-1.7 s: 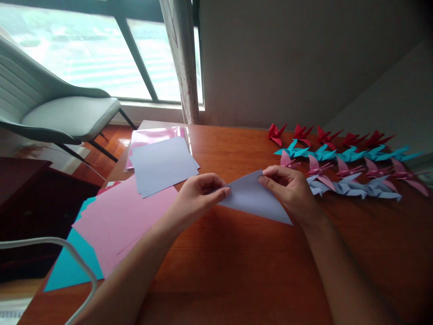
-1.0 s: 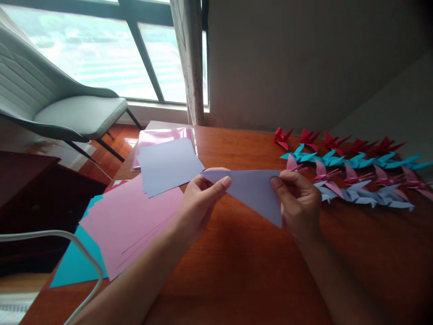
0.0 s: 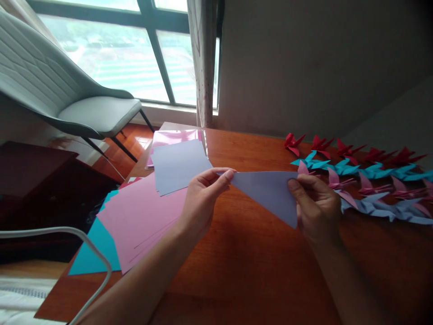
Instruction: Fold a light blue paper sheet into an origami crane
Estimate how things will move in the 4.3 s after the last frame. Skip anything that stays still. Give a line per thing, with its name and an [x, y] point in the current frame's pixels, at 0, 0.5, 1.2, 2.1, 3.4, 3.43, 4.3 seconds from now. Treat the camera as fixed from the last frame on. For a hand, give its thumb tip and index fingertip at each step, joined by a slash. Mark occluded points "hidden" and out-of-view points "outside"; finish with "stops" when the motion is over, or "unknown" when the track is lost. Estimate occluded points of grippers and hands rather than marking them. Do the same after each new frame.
right hand: [288, 183]/[292, 181] [287, 183]/[291, 179] [286, 184]/[289, 179] [285, 183]/[288, 180] [278, 183]/[279, 182] stops

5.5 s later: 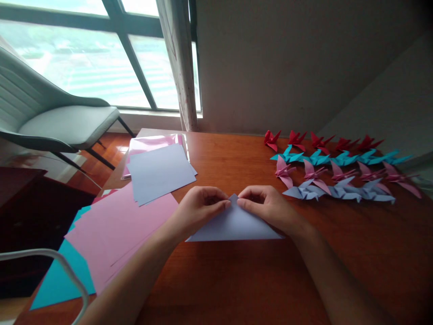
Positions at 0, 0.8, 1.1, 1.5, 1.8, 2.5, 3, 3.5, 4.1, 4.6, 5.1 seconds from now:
light blue paper sheet: [234, 223] [234, 223] [234, 223] [235, 224] [235, 224] [234, 223] [235, 223] [235, 223] [235, 223] [237, 233] [234, 225]
left hand: [234, 204]/[233, 209] [234, 204]/[234, 209] [233, 205]/[233, 209] [233, 204]/[232, 208] [234, 203]/[232, 207] [234, 205]/[231, 208] [233, 205]/[232, 207] [234, 203]/[233, 207] [234, 203]/[232, 208] [237, 208]/[229, 213] [224, 206]/[226, 209]

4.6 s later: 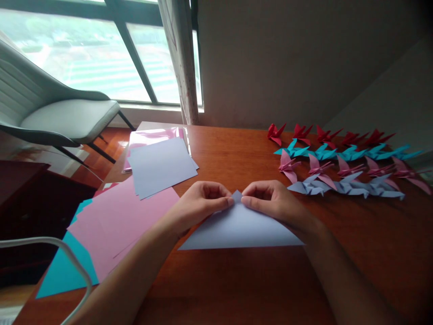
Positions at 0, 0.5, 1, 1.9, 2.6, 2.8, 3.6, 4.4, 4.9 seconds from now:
light blue paper sheet: [239, 227] [236, 219] [235, 218] [233, 219] [236, 217] [232, 214] [231, 217] [232, 221] [230, 222]
left hand: [239, 201]/[231, 207] [225, 200]/[228, 203] [226, 197]/[225, 202] [227, 197]/[227, 202] [227, 219]/[231, 216] [239, 238]/[243, 220] [243, 259]/[244, 233] [253, 282]/[250, 247] [269, 305]/[255, 248]
right hand: [241, 201]/[240, 204] [237, 199]/[235, 202] [236, 200]/[235, 201] [237, 199]/[233, 197] [236, 199]/[232, 201] stops

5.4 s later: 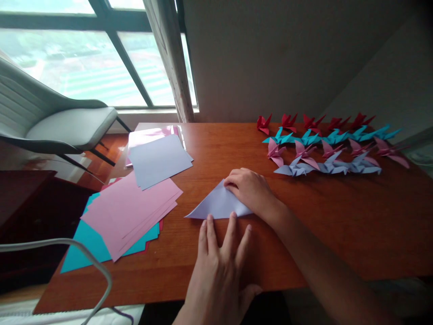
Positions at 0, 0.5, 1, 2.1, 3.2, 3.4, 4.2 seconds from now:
left hand: [260, 287]/[251, 229] [264, 304]/[256, 233] [247, 265]/[230, 218] [252, 270]/[238, 218] [249, 264]/[238, 218] [250, 265]/[238, 218] [253, 270]/[238, 217]
right hand: [227, 185]/[225, 187] [228, 185]/[225, 187] [228, 184]/[225, 188] [234, 190]/[231, 192] [260, 238]/[243, 215] [275, 237]/[257, 215] [255, 231]/[241, 214]

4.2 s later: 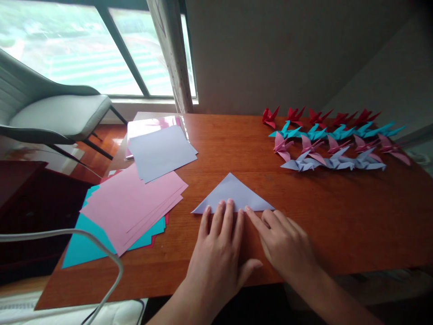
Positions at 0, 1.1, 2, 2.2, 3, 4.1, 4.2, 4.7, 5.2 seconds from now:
light blue paper sheet: [231, 196] [230, 198] [234, 191] [234, 187] [238, 178] [229, 175] [230, 174] [228, 172] [229, 166]
left hand: [262, 263]/[245, 211] [216, 258]/[200, 215] [239, 235]/[232, 196] [232, 208]/[225, 182] [222, 165]/[226, 163] [217, 174]/[219, 163] [216, 173]/[218, 163] stops
right hand: [262, 225]/[247, 208] [261, 224]/[246, 208] [233, 171]/[229, 165] [236, 172]/[232, 170] [222, 183]/[214, 173] [244, 158]/[246, 141] [244, 158]/[243, 144] [245, 162]/[240, 159] [249, 155]/[245, 151]

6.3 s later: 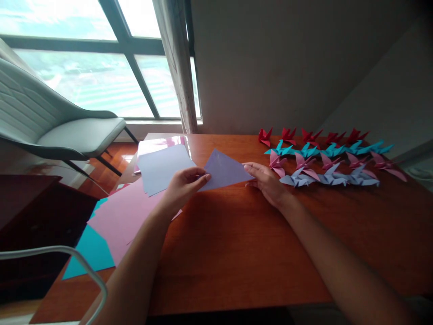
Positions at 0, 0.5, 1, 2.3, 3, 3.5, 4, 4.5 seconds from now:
light blue paper sheet: [224, 172] [232, 194] [229, 213] [229, 213] [229, 215] [229, 214] stops
left hand: [214, 176]/[212, 179] [222, 193]/[223, 173] [227, 198]/[222, 203] [226, 195]/[222, 204] [227, 193]/[221, 204] [227, 193]/[222, 204] [227, 193]/[223, 203] [225, 196]/[217, 205]
right hand: [244, 167]/[239, 169] [234, 183]/[230, 178] [227, 197]/[228, 198] [229, 192]/[230, 198] stops

